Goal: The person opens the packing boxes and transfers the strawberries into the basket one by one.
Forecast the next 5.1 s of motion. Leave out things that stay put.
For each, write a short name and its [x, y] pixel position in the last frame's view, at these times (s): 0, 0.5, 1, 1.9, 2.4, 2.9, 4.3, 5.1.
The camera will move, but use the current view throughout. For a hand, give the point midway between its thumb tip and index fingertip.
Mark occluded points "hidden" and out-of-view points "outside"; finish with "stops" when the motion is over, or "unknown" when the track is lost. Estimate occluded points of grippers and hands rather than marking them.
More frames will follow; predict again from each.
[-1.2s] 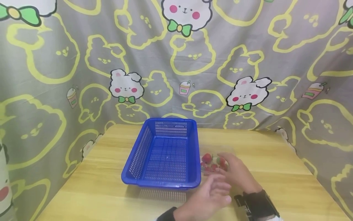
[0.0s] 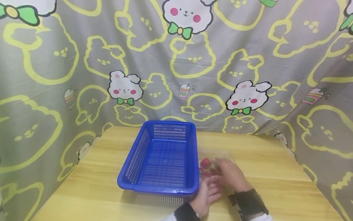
red strawberry: [205, 163] [205, 163] [205, 163] [205, 163] [205, 163] [205, 163] [205, 163] [210, 169]
left hand: [216, 180] [215, 178] [216, 180] [220, 186] [222, 187] [222, 187] [139, 156] [123, 164]
right hand: [213, 171] [211, 172] [213, 173] [219, 167] [231, 149] [233, 149] [217, 164] [213, 170]

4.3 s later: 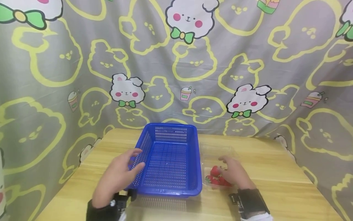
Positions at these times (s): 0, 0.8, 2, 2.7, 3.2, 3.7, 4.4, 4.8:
red strawberry: [215, 171] [217, 169] [220, 169] [220, 166] [220, 166] [220, 165] [220, 164] [220, 162]
left hand: [143, 158] [127, 166] [139, 169] stops

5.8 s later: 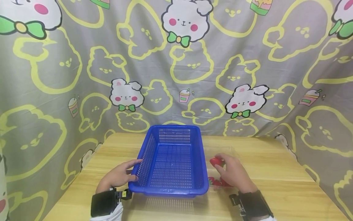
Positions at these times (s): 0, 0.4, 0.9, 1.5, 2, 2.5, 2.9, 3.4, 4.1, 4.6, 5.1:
red strawberry: [215, 161] [215, 162] [213, 161] [212, 162] [210, 163] [207, 164] [204, 164] [200, 166] [198, 168] [195, 168] [191, 163]
right hand: [216, 162] [215, 162] [214, 162] [211, 163] [208, 165] [206, 165] [204, 166] [200, 168] [198, 170] [196, 170] [190, 164]

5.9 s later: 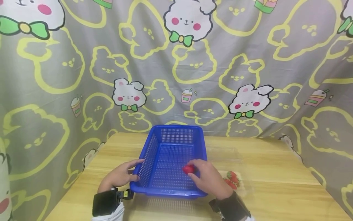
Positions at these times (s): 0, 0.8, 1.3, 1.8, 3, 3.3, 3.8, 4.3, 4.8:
red strawberry: [189, 169] [188, 176] [187, 179] [184, 188] stops
right hand: [188, 172] [187, 179] [187, 182] [188, 182] [196, 170] [201, 167] [207, 164] [215, 165] [215, 174]

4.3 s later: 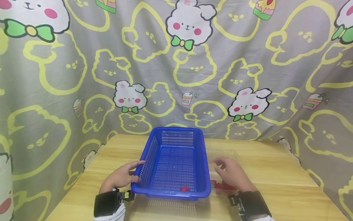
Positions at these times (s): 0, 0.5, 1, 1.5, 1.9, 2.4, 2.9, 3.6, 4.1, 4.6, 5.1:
red strawberry with green leaves: [214, 184] [214, 184] [214, 184] [213, 181] [213, 181] [213, 181] [214, 180] [214, 178] [214, 177] stops
right hand: [215, 167] [216, 175] [211, 183] [212, 185] [212, 184] [213, 183] [213, 181] [214, 178] stops

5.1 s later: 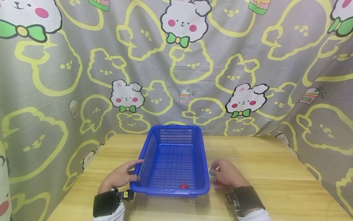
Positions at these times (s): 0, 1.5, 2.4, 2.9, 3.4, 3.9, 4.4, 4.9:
red strawberry with green leaves: [213, 172] [213, 168] [216, 174] [216, 174] [216, 173] [217, 170] [218, 167] [218, 165]
right hand: [213, 173] [213, 167] [214, 165] [213, 172] [215, 175] [216, 174] [216, 171] [216, 168]

